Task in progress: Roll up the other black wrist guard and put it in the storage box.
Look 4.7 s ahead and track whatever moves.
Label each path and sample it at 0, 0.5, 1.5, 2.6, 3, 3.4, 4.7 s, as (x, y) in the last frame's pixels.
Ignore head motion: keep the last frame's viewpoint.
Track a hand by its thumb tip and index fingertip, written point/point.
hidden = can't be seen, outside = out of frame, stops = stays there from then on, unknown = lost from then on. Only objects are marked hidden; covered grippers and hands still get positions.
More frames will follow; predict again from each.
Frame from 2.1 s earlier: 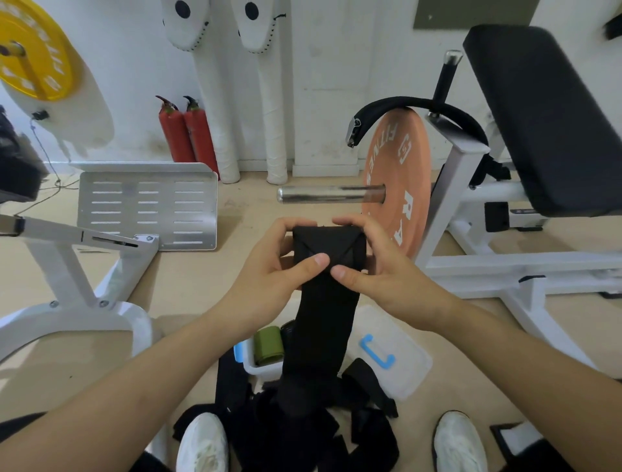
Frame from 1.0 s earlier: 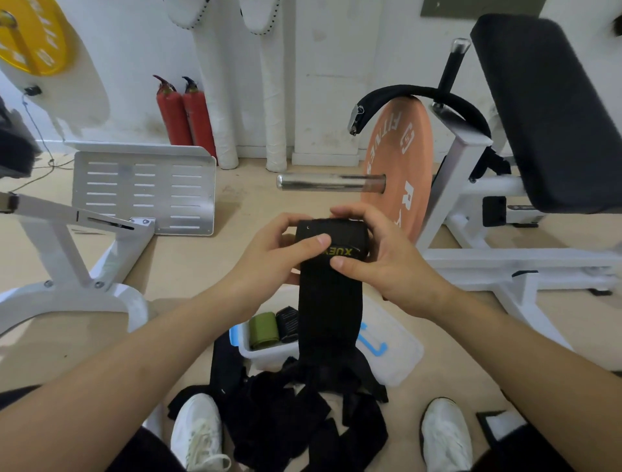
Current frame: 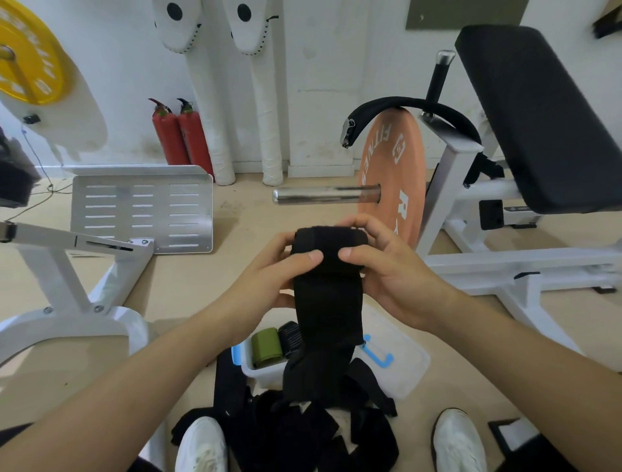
black wrist guard with yellow lettering: (328, 280) (319, 289) (324, 280) (329, 277) (328, 281) (321, 277) (298, 316)
left hand: (319, 258)/(320, 240) (315, 252)/(316, 239) (310, 244)/(320, 241) (333, 287)/(327, 231) (323, 256)/(329, 263) (323, 289)/(315, 256) (300, 326)/(284, 313)
right hand: (338, 255)/(333, 231) (325, 287)/(320, 229) (337, 257)/(332, 230) (337, 254)/(329, 242) (335, 287)/(336, 244) (340, 258)/(328, 235) (344, 331)/(341, 317)

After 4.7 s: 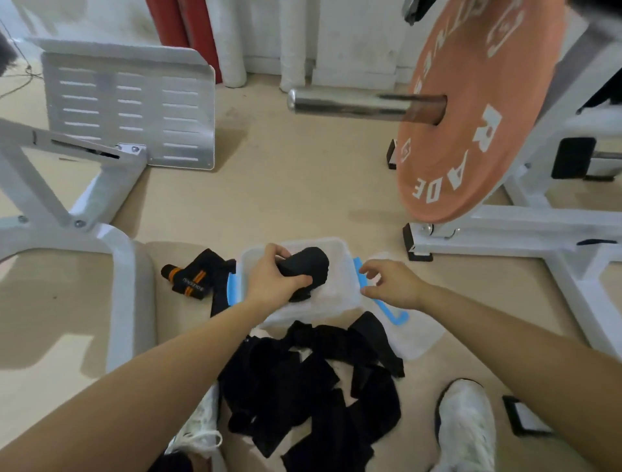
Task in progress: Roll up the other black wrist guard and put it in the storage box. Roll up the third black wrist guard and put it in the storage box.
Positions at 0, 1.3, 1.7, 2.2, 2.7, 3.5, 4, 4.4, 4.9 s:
black wrist guard with yellow lettering: (308, 268) (330, 276) (328, 276) stops
black wrist guard with yellow lettering: (345, 343) (345, 343) (345, 343) (346, 342) (380, 329) (333, 470) (360, 406) (400, 374) (383, 322)
black wrist guard with white logo: (255, 375) (255, 375) (255, 375) (255, 375) (274, 367) (278, 360) (278, 328) (311, 365) (306, 331)
left hand: (309, 279)/(290, 261) (333, 287)/(328, 272) (325, 290)/(327, 275) (288, 364)/(294, 341) (259, 368)/(273, 353) (276, 335)/(273, 328) (280, 331)/(287, 293) (319, 288)/(321, 281) (320, 288)/(348, 272)
right hand: (362, 290)/(360, 272) (347, 291)/(352, 260) (347, 293)/(351, 264) (378, 364)/(379, 332) (422, 337)/(422, 334) (349, 367)/(344, 326) (350, 330)/(346, 327) (374, 280)/(372, 275) (409, 269)/(410, 265)

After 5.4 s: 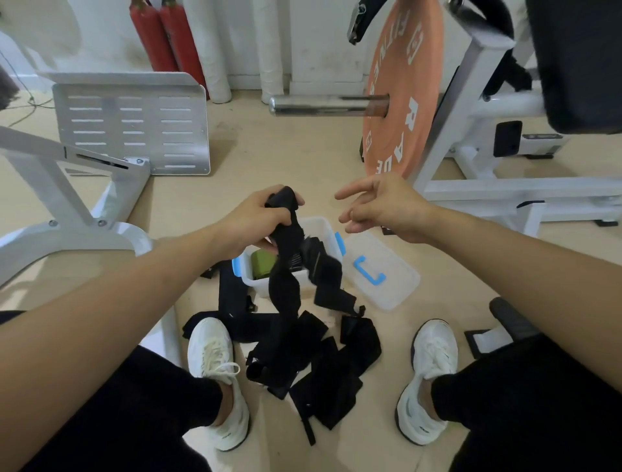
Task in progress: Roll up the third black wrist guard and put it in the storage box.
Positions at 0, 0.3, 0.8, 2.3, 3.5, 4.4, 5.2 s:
black wrist guard with yellow lettering: (328, 277) (324, 303) (304, 299) (404, 298) (365, 347) (387, 331) (379, 219)
black wrist guard with thumb loop: (361, 343) (361, 343) (361, 343) (361, 344) (335, 374) (333, 342) (303, 224)
black wrist guard with white logo: (286, 248) (274, 272) (245, 287) (269, 312) stops
left hand: (284, 219)/(299, 207) (279, 253)/(272, 244) (253, 256)/(239, 271) (348, 337)/(352, 318) (320, 369)/(319, 367) (320, 326)/(320, 313) (305, 201)/(311, 183)
right hand: (356, 218)/(341, 203) (349, 252)/(341, 246) (324, 295)/(326, 283) (425, 283)/(423, 282) (371, 347)/(369, 346) (379, 316)/(375, 315) (374, 191)/(356, 186)

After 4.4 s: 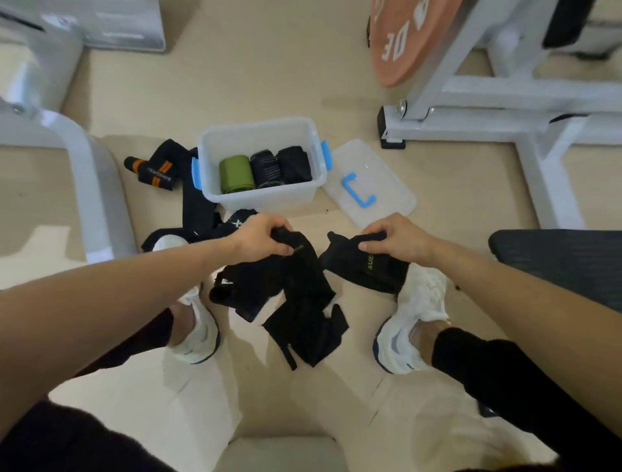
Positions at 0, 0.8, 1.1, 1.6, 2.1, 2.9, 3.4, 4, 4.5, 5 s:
black wrist guard with yellow lettering: (367, 263) (371, 112) (372, 112) (365, 115) (368, 76) (405, 97) (334, 95) (328, 52) (326, 75) (286, 74)
black wrist guard with thumb loop: (305, 271) (243, 104) (258, 126) (236, 117) (250, 123) (251, 102) outside outside outside outside
left hand: (291, 252)/(293, 238) (251, 64)/(261, 27) (267, 104)/(316, 50) (268, 44)/(284, 32) (279, 45)/outside (274, 36)/(294, 14) outside outside outside outside
right hand: (361, 245)/(356, 244) (371, 51)/(341, 37) (358, 42)/(333, 43) (322, 45)/(313, 35) (367, 9)/outside outside outside outside outside outside

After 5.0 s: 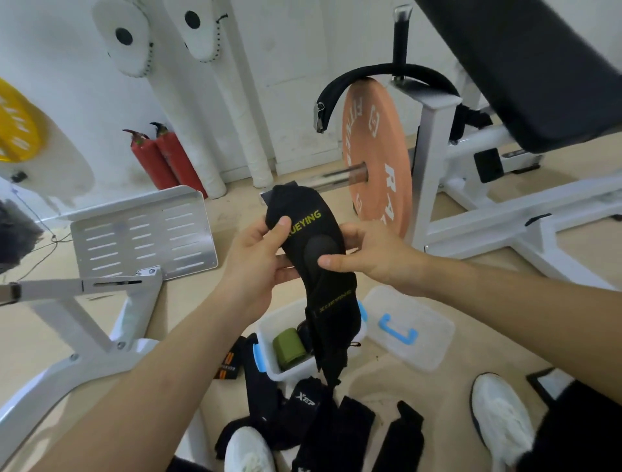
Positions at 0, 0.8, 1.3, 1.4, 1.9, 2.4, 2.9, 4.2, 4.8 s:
black wrist guard with yellow lettering: (333, 297) (341, 322) (339, 323) (336, 326) (330, 324) (336, 315) (329, 301) (334, 299) (341, 293)
black wrist guard with thumb loop: (303, 226) (337, 259) (331, 276) (328, 274) (318, 276) (325, 271) (308, 244) (316, 236) (326, 230)
left hand: (287, 218)/(301, 215) (321, 247)/(314, 234) (325, 245)/(326, 238) (322, 244)/(322, 242) (308, 239)/(314, 238) (321, 253)/(323, 241) (296, 229)/(292, 226) (315, 234)/(308, 214) (320, 239)/(317, 212)
right hand: (323, 263)/(318, 244) (343, 224)/(338, 202) (333, 249)/(324, 224) (333, 257)/(322, 229) (329, 267)/(311, 232) (335, 241)/(327, 236) (323, 259)/(318, 223) (333, 242)/(322, 204) (337, 232)/(327, 216)

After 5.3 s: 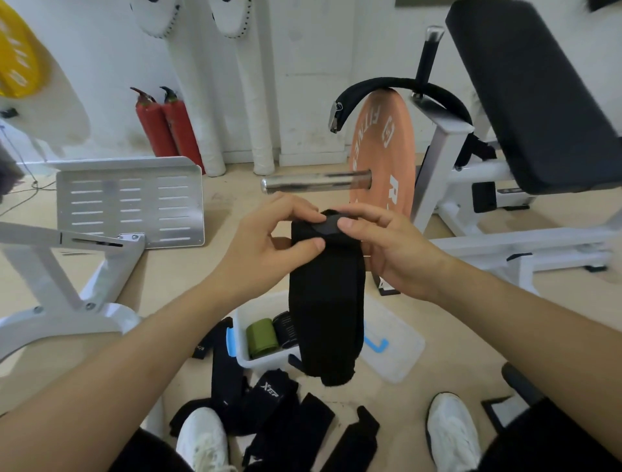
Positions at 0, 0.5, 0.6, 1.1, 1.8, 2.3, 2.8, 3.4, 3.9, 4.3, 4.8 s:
black wrist guard with yellow lettering: (327, 287) (319, 281) (315, 279) (322, 261) (337, 274) (334, 269) (328, 254) (339, 256) (334, 244) (337, 233) (329, 233)
black wrist guard with thumb loop: (325, 238) (321, 235) (321, 234) (319, 212) (329, 230) (333, 228) (320, 216) (333, 220) (332, 222) (333, 220) (329, 225)
left hand: (321, 239)/(322, 222) (319, 237)/(319, 215) (321, 238)/(318, 212) (323, 222)/(307, 185) (330, 253)/(328, 210) (322, 220)/(326, 220) (310, 230)/(305, 195) (321, 246)/(316, 198) (328, 242)/(325, 209) (335, 255)/(330, 214) (333, 244)/(319, 196)
right hand: (343, 226)/(328, 214) (336, 251)/(334, 209) (335, 253)/(334, 206) (348, 198)/(304, 206) (341, 210)/(327, 216) (339, 247)/(336, 203) (349, 204)/(327, 203) (348, 234)/(338, 205) (345, 246)/(334, 199) (354, 237)/(341, 191) (347, 250)/(340, 200)

